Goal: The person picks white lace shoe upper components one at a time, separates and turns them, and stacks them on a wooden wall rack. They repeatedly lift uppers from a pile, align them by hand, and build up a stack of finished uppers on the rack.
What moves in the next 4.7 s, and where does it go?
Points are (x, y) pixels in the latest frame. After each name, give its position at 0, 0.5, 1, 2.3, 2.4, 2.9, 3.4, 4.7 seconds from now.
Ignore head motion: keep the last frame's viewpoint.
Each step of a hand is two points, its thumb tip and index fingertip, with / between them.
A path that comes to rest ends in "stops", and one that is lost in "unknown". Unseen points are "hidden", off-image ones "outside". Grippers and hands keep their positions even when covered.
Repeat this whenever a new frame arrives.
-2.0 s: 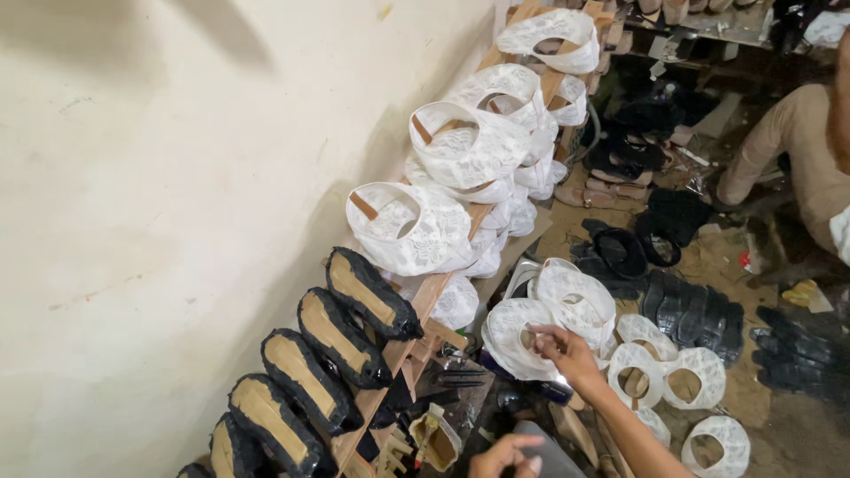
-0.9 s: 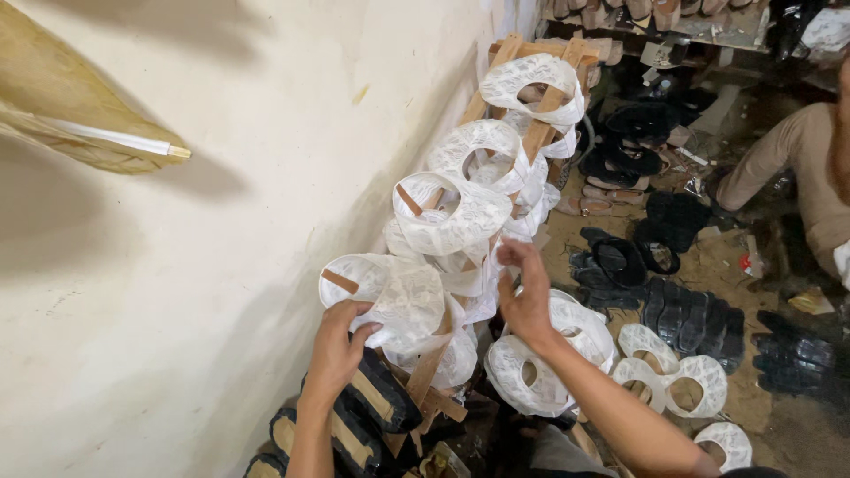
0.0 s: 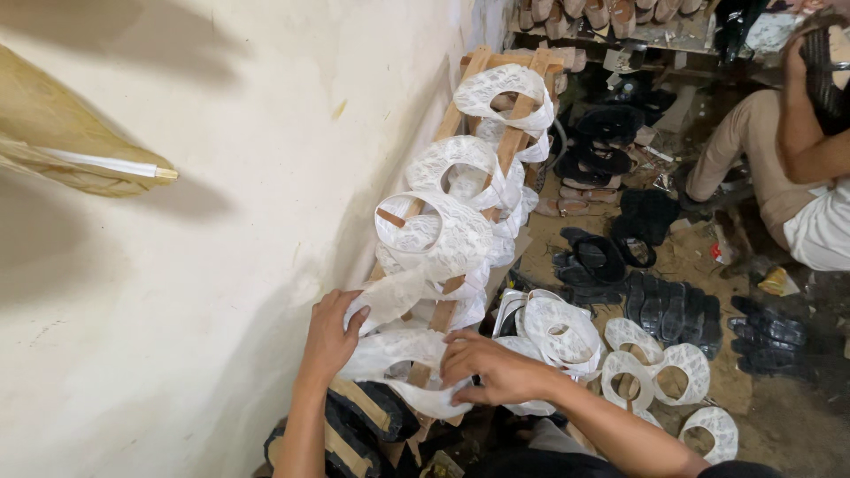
white lace shoe upper: (392, 295) (385, 315) (393, 346) stops
white lace shoe upper: (405, 368) (528, 122) (492, 41) (488, 179) (505, 189) (492, 196) (484, 80) (478, 104)
white lace shoe upper: (505, 98) (505, 98) (505, 98) (509, 182) (544, 196) (539, 182) (494, 86) (478, 104)
white lace shoe upper: (457, 171) (457, 171) (457, 171) (457, 171) (457, 171) (457, 171) (457, 171) (460, 188)
white lace shoe upper: (433, 230) (433, 230) (433, 230) (433, 230) (433, 230) (433, 230) (433, 230) (362, 199)
left hand: (365, 312)/(361, 295) (385, 348)/(379, 332) (385, 352)/(381, 337) (470, 251)/(461, 238) (459, 251)/(461, 249) (442, 257)/(456, 241) (435, 276)/(422, 248) (335, 212)/(342, 210)
right hand: (458, 408)/(451, 395) (573, 197)/(565, 177) (517, 105)/(506, 102) (533, 224)/(502, 220) (571, 233)/(539, 218) (531, 232)/(514, 235) (484, 189)/(476, 172) (514, 232)/(509, 222)

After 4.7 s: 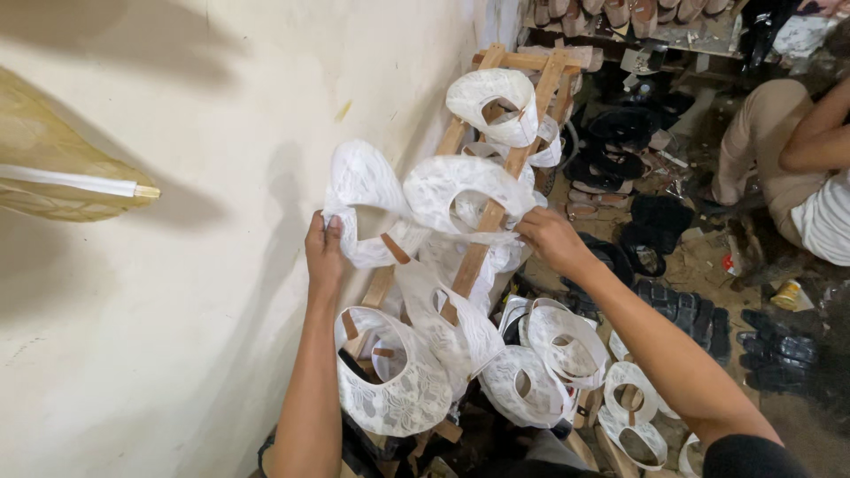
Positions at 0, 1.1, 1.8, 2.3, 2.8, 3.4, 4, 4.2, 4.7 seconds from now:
white lace shoe upper: (493, 106) (493, 106) (493, 106) (493, 106) (501, 118) (471, 236) (400, 314) (368, 317) (354, 299)
white lace shoe upper: (493, 106) (493, 106) (493, 106) (493, 106) (500, 118) (490, 231) (522, 312) (570, 349) (522, 242)
white lace shoe upper: (467, 197) (395, 186) (483, 43) (376, 190) (375, 229) (462, 243) (364, 342) (311, 355) (290, 326)
white lace shoe upper: (365, 203) (385, 192) (475, 48) (367, 188) (366, 228) (451, 249) (349, 367) (276, 388) (257, 348)
left hand: (336, 217)/(344, 214) (364, 214)/(382, 197) (358, 363)/(355, 339) (394, 277)/(391, 256) (377, 298)/(386, 278) (453, 337)/(438, 311) (387, 419)/(376, 386) (333, 437)/(330, 401) (323, 414)/(319, 374)
right hand: (522, 243)/(518, 232) (440, 276)/(435, 268) (494, 89)/(494, 81) (436, 286)/(422, 239) (507, 143)/(512, 134) (497, 340)/(489, 328) (579, 394)/(576, 370) (589, 406)/(599, 379) (575, 349)/(575, 340)

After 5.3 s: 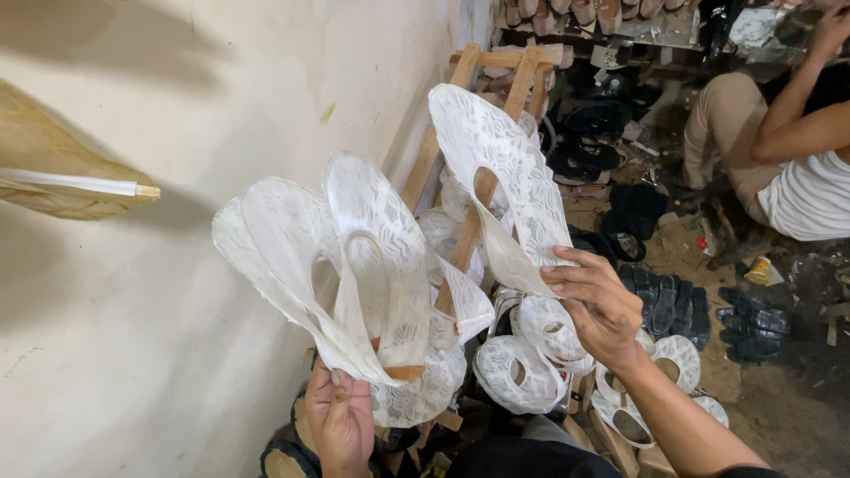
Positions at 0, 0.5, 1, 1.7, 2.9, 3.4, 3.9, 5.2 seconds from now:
white lace shoe upper: (379, 263) (372, 272) (374, 278) (417, 222) (489, 179) (492, 176) (454, 169) (460, 96)
white lace shoe upper: (505, 186) (481, 118) (466, 104) (483, 83) stops
white lace shoe upper: (305, 272) (304, 286) (306, 296) (381, 246) (364, 252) (353, 258) (353, 253) (344, 286)
white lace shoe upper: (282, 281) (284, 294) (287, 307) (356, 248) (344, 259) (333, 265) (336, 258) (332, 293)
left hand: (344, 372)/(339, 336) (339, 373)/(341, 339) (343, 377)/(340, 346) (404, 317)/(412, 297) (388, 337)/(395, 313) (378, 346)/(389, 323) (376, 341)/(386, 321) (369, 364)/(369, 340)
right hand: (550, 290)/(555, 289) (532, 199)/(528, 192) (516, 125)/(503, 119) (460, 308)/(446, 277) (543, 304)/(534, 289) (539, 297)/(535, 283) (514, 274)/(502, 256) (505, 121)/(501, 106)

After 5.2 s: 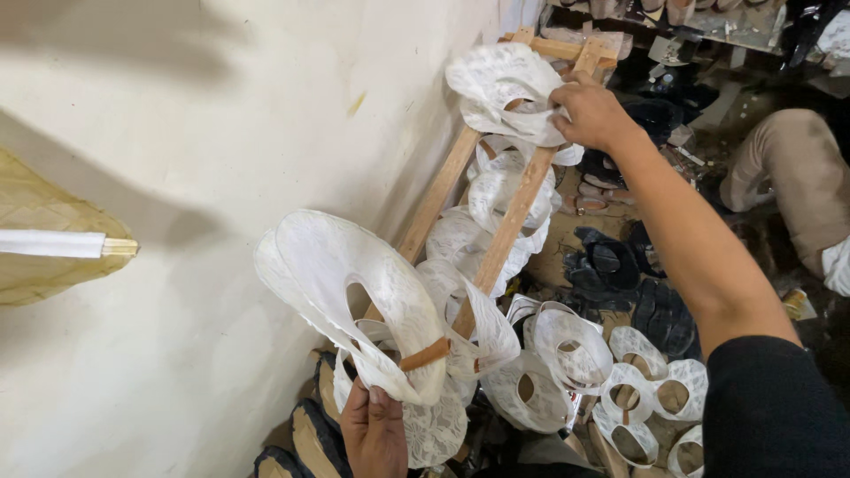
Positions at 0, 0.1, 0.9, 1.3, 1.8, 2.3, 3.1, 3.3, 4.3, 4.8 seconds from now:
white lace shoe upper: (507, 93) (513, 102) (516, 134) (516, 134) (516, 134) (516, 134) (516, 134) (516, 134) (516, 134) hidden
white lace shoe upper: (356, 299) (354, 301) (390, 249) (411, 240) (416, 220) (465, 220) (476, 225) (477, 227) (713, 175) (492, 94)
white lace shoe upper: (343, 305) (341, 307) (380, 254) (405, 246) (410, 231) (436, 233) (458, 243) (457, 248) (384, 280) (364, 317)
left hand: (376, 390)/(378, 361) (376, 391)/(378, 362) (400, 334)/(412, 313) (413, 339)/(433, 329) (416, 309)/(430, 313) (422, 333)/(429, 317) (475, 348)/(473, 329) (478, 348)/(476, 322) (356, 362)/(365, 355) (344, 400)/(362, 380)
right hand: (554, 126)/(552, 108) (556, 140)/(554, 115) (494, 340)/(486, 265) (487, 373)/(481, 353) (483, 375)/(460, 359) (513, 342)/(515, 333) (534, 326)/(514, 290) (534, 316)/(511, 288) (674, 222)/(668, 201) (512, 135)/(521, 135)

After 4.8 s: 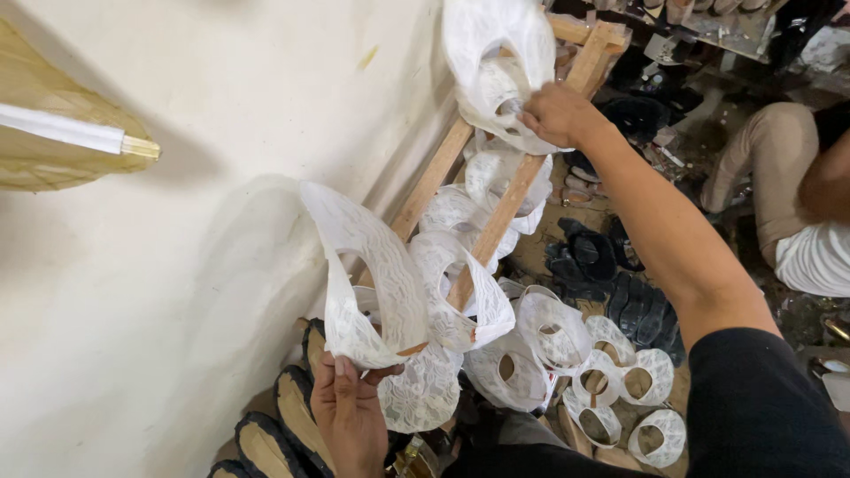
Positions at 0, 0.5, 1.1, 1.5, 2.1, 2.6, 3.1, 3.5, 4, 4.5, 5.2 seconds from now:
white lace shoe upper: (502, 66) (515, 110) (515, 110) (515, 110) (515, 110) (509, 107) (506, 122) stops
white lace shoe upper: (365, 279) (393, 245) (484, 186) (582, 81) (550, 38) (558, 41) stops
white lace shoe upper: (460, 289) (460, 289) (460, 289) (462, 292) (456, 291) (453, 289) (451, 272) (460, 259) (457, 276) (458, 276) (508, 192)
left hand: (340, 362)/(359, 343) (376, 314)/(394, 297) (502, 297)/(512, 274) (482, 334)/(465, 305) (500, 348)/(474, 307) (486, 327)/(468, 308) (455, 298)/(446, 274) (447, 335)/(417, 296) (419, 349)/(399, 305) (412, 339)/(395, 302) (456, 304)/(451, 265)
right hand: (519, 111)/(527, 112) (488, 252)/(476, 218) (530, 274)/(523, 257) (607, 167)/(607, 156) (586, 74)/(580, 26) (530, 159)/(531, 139) (495, 286)/(487, 239) (491, 281)/(499, 236) (481, 303)/(481, 242) (499, 320)/(482, 305) (578, 313)/(591, 299)

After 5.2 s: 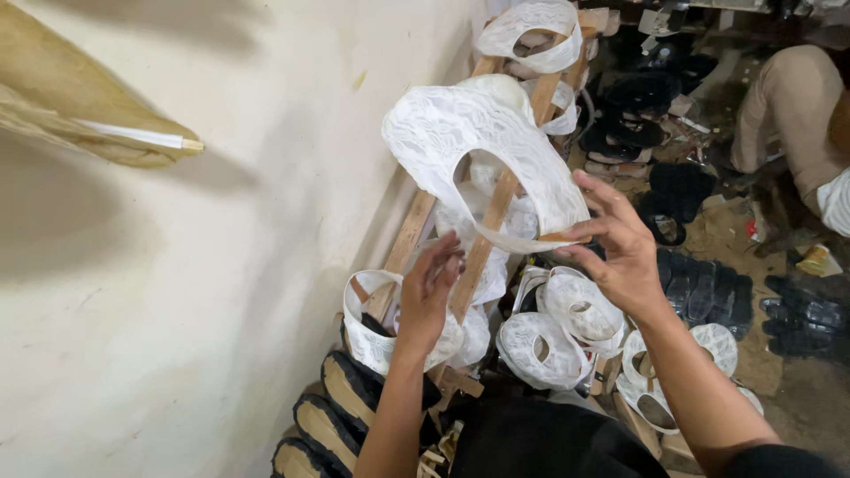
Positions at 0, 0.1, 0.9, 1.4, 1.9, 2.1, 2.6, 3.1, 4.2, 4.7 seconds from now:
white lace shoe upper: (392, 329) (392, 329) (392, 329) (392, 329) (392, 329) (392, 329) (392, 329) (402, 295) (530, 217) (531, 221)
white lace shoe upper: (481, 162) (492, 195) (451, 187) (445, 185) (561, 46) (511, 44) (476, 99) (507, 96) stops
left hand: (456, 268)/(450, 237) (456, 231)/(424, 192) (413, 235)/(429, 213) (421, 240)/(428, 208) (396, 284)/(383, 258) (382, 320)/(368, 293) (375, 353)/(382, 311) (385, 318)/(383, 305) (472, 263)/(486, 254) (485, 262)/(505, 251)
right hand: (559, 255)/(566, 240) (559, 257)/(563, 247) (520, 282)/(579, 209) (512, 290)/(490, 263) (530, 126)/(537, 130) (502, 97)/(492, 91) (488, 134)/(480, 111) (481, 313)/(476, 287) (567, 341)/(555, 312) (557, 342)/(547, 314)

